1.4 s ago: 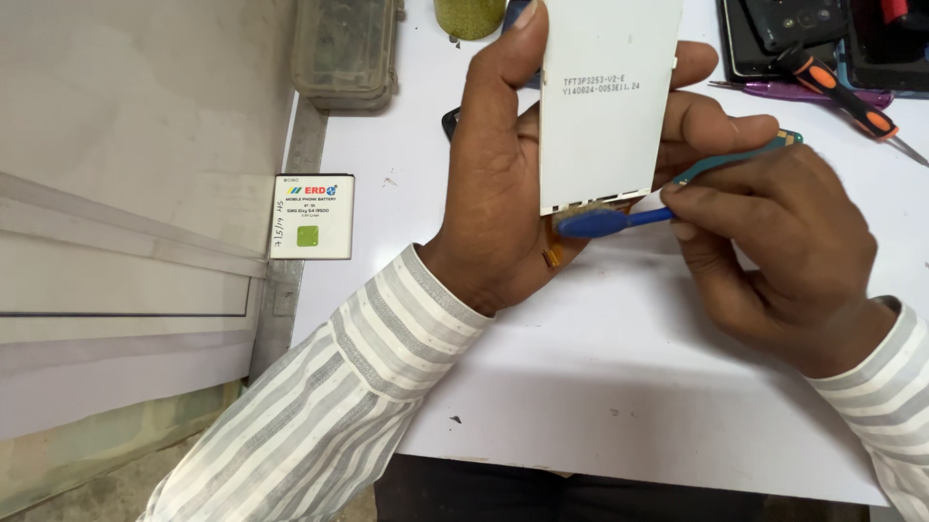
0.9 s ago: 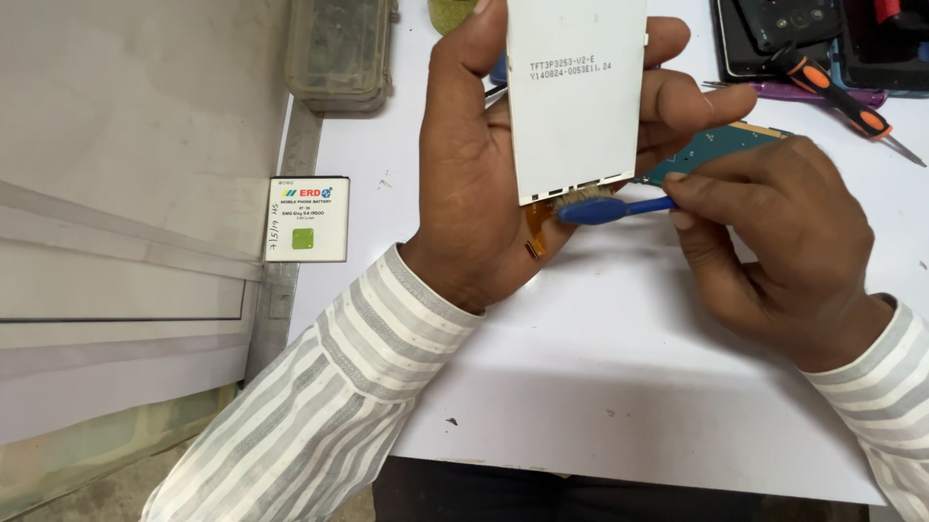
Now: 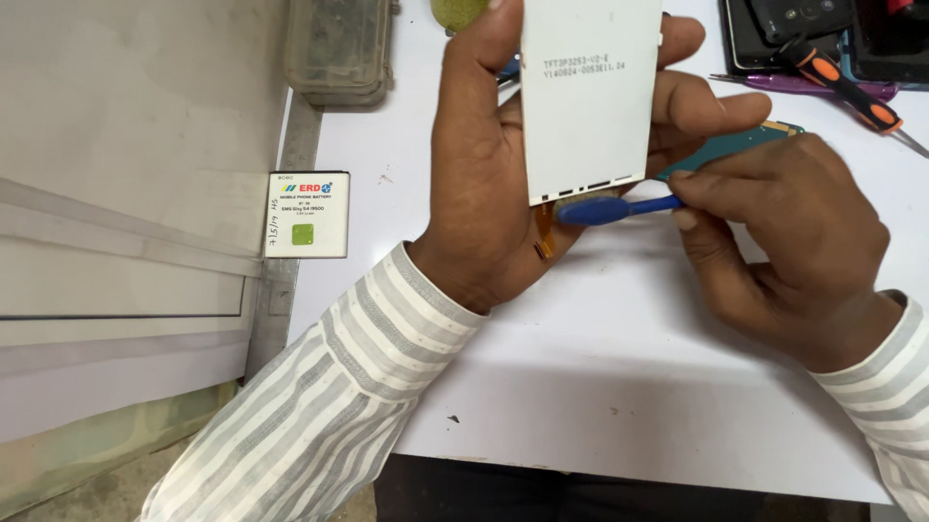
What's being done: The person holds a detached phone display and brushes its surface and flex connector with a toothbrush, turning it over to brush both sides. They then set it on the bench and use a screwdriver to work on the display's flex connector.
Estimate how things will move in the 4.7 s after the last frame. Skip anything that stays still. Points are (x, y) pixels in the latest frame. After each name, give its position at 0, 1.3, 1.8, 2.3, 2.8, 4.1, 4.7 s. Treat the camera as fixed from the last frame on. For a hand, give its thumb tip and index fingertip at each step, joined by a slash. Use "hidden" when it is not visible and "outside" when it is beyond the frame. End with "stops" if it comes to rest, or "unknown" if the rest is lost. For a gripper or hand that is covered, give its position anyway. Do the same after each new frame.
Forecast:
white phone display with orange flex connector: (588, 75) (565, 63) (579, 75) (567, 64) (582, 73) (584, 81) (596, 91)
blue toothbrush: (675, 202) (730, 170) (666, 199) (720, 163) (713, 169) (708, 176) (672, 190)
left hand: (485, 27)/(656, 71) (455, 14)/(635, 57) (482, 19)/(652, 67) (466, 11)/(640, 57) (480, 23)/(653, 77) (489, 32)/(653, 77) (511, 30)/(671, 75)
right hand: (682, 200)/(689, 186) (736, 178)/(749, 168) (673, 207)/(682, 184) (713, 177)/(740, 150) (721, 179)/(739, 158) (715, 190)/(739, 167) (681, 196)/(704, 180)

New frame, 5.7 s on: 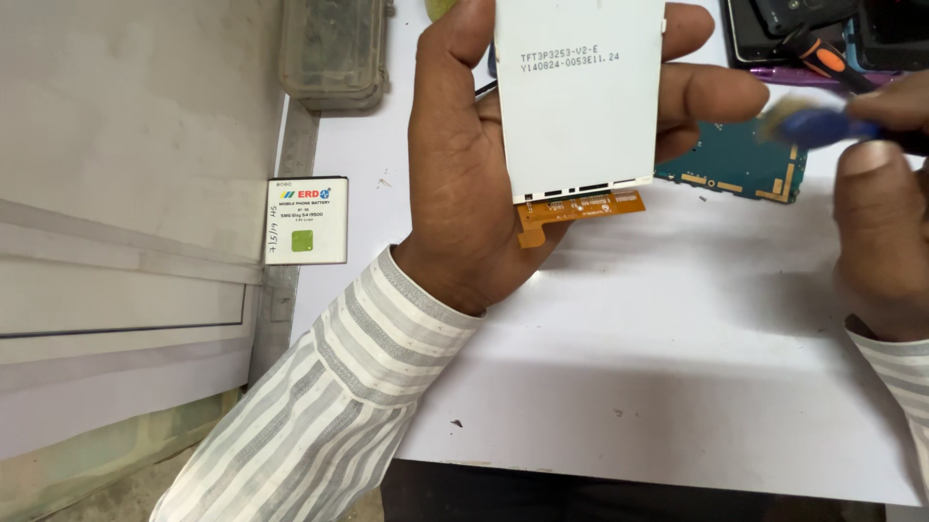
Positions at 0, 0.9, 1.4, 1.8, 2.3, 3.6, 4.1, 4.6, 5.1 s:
white phone display with orange flex connector: (578, 70) (587, 79) (584, 87) (568, 91) (577, 103) (562, 93) (573, 113) (561, 92) (566, 92)
blue toothbrush: (888, 133) (760, 154) (701, 170) (692, 169) (670, 183) (704, 167) (659, 195) (719, 160) (707, 172)
left hand: (469, 13)/(664, 51) (480, 15)/(657, 60) (484, 31)/(646, 70) (469, 38)/(635, 59) (482, 52)/(633, 80) (466, 48)/(625, 81) (480, 51)/(642, 89) (460, 39)/(626, 76) (460, 45)/(633, 76)
right hand: (864, 161)/(860, 137) (769, 161)/(793, 129) (705, 176)/(722, 153) (707, 178)/(717, 150) (685, 190)/(694, 157) (713, 175)/(727, 148) (667, 198)/(682, 168) (724, 169)/(743, 145) (705, 175)/(725, 158)

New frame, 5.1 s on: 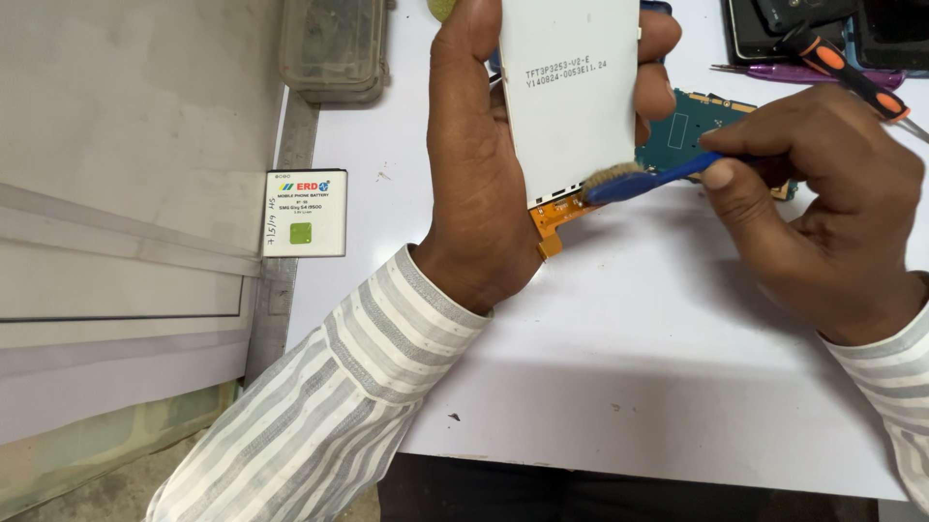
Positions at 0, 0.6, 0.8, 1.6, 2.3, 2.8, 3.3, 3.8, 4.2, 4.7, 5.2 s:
white phone display with orange flex connector: (570, 75) (566, 83) (561, 73) (569, 99) (557, 89) (560, 77) (563, 105) (558, 103) (563, 82) (565, 80) (548, 82)
blue toothbrush: (705, 161) (661, 204) (729, 161) (678, 179) (683, 170) (728, 156) (656, 186) (661, 184) (712, 162) (727, 157) (706, 161)
left hand: (466, 26)/(636, 61) (465, 30)/(632, 69) (457, 21)/(621, 47) (485, 21)/(638, 66) (458, 26)/(620, 63) (457, 9)/(625, 49) (473, 31)/(627, 78) (468, 30)/(624, 71) (464, 10)/(636, 43) outside/(631, 53) (444, 16)/(618, 52)
right hand: (703, 164)/(723, 147) (667, 205)/(679, 182) (726, 168)/(737, 148) (676, 184)/(700, 165) (682, 180)/(715, 154) (726, 167)/(763, 145) (657, 197)/(691, 177) (659, 193)/(693, 175) (715, 178)/(745, 145) (725, 173)/(755, 143) (700, 169)/(732, 147)

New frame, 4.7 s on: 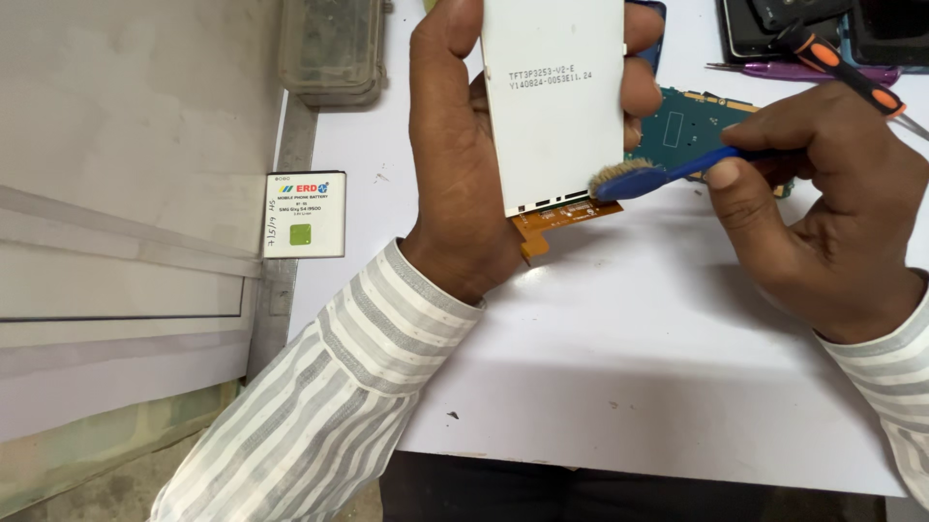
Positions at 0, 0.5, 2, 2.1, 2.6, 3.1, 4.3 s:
white phone display with orange flex connector: (555, 81) (538, 83) (535, 83) (535, 80) (538, 82) (543, 84) (536, 89)
blue toothbrush: (718, 155) (697, 159) (695, 159) (697, 158) (707, 158) (706, 163) (658, 176)
left hand: (452, 3)/(619, 54) (435, 19)/(606, 53) (432, 12)/(603, 54) (429, 15)/(603, 54) outside/(616, 48) outside/(616, 57) (448, 3)/(610, 55)
right hand: (716, 171)/(746, 141) (691, 167)/(723, 145) (690, 166)/(713, 141) (694, 167)/(717, 141) (698, 168)/(719, 144) (692, 166)/(716, 144) (652, 193)/(678, 172)

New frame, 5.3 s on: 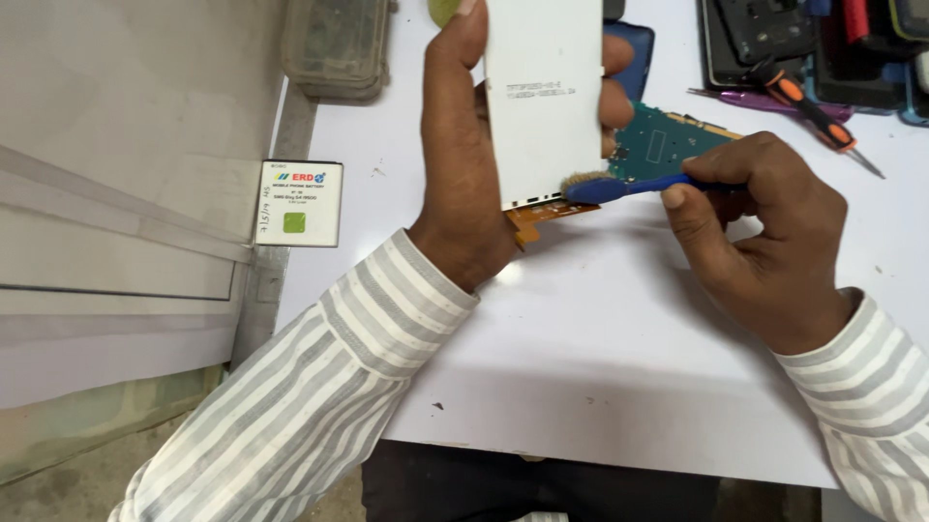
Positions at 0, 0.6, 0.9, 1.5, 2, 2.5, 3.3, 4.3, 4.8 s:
white phone display with orange flex connector: (544, 88) (570, 118) (555, 109) (538, 90) (563, 115) (598, 139) (635, 190) (608, 143) (613, 158)
blue toothbrush: (679, 181) (637, 209) (645, 201) (680, 181) (643, 203) (659, 192) (763, 122) (702, 167) (775, 111)
left hand: (464, 14)/(612, 61) (496, 44)/(632, 98) (480, 26)/(618, 85) (454, 5)/(605, 64) (490, 35)/(628, 91) (538, 53)/(648, 79) (600, 103)/(693, 155) (559, 52)/(662, 83) (566, 63)/(666, 116)
right hand: (670, 187)/(700, 179) (635, 223)/(662, 200) (643, 210)/(671, 190) (677, 195)/(708, 168) (639, 216)/(670, 192) (656, 197)/(688, 176) (754, 155)/(793, 134) (706, 184)/(739, 161) (780, 160)/(805, 140)

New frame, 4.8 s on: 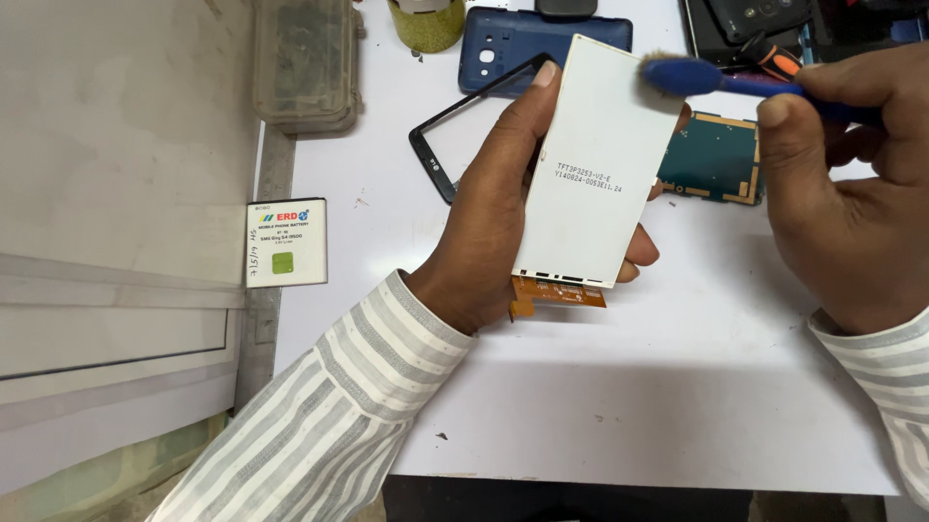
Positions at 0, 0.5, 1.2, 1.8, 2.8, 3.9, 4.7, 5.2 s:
white phone display with orange flex connector: (598, 167) (582, 150) (557, 128) (585, 158) (570, 143) (601, 175) (610, 186) (612, 190)
blue toothbrush: (777, 91) (731, 124) (682, 190) (760, 96) (643, 216) (676, 171) (795, 69) (736, 105)
left hand: (533, 75)/(653, 115) (507, 63)/(631, 72) (474, 35)/(597, 25) (523, 67)/(630, 86) (502, 59)/(613, 61) (554, 95)/(659, 118) (563, 102)/(662, 112) (572, 111)/(660, 123)
right hand: (788, 144)/(815, 118) (736, 149)/(772, 131) (670, 203)/(704, 181) (774, 149)/(809, 120) (632, 238)/(665, 211) (663, 186)/(706, 159) (801, 128)/(829, 100) (743, 131)/(779, 116)

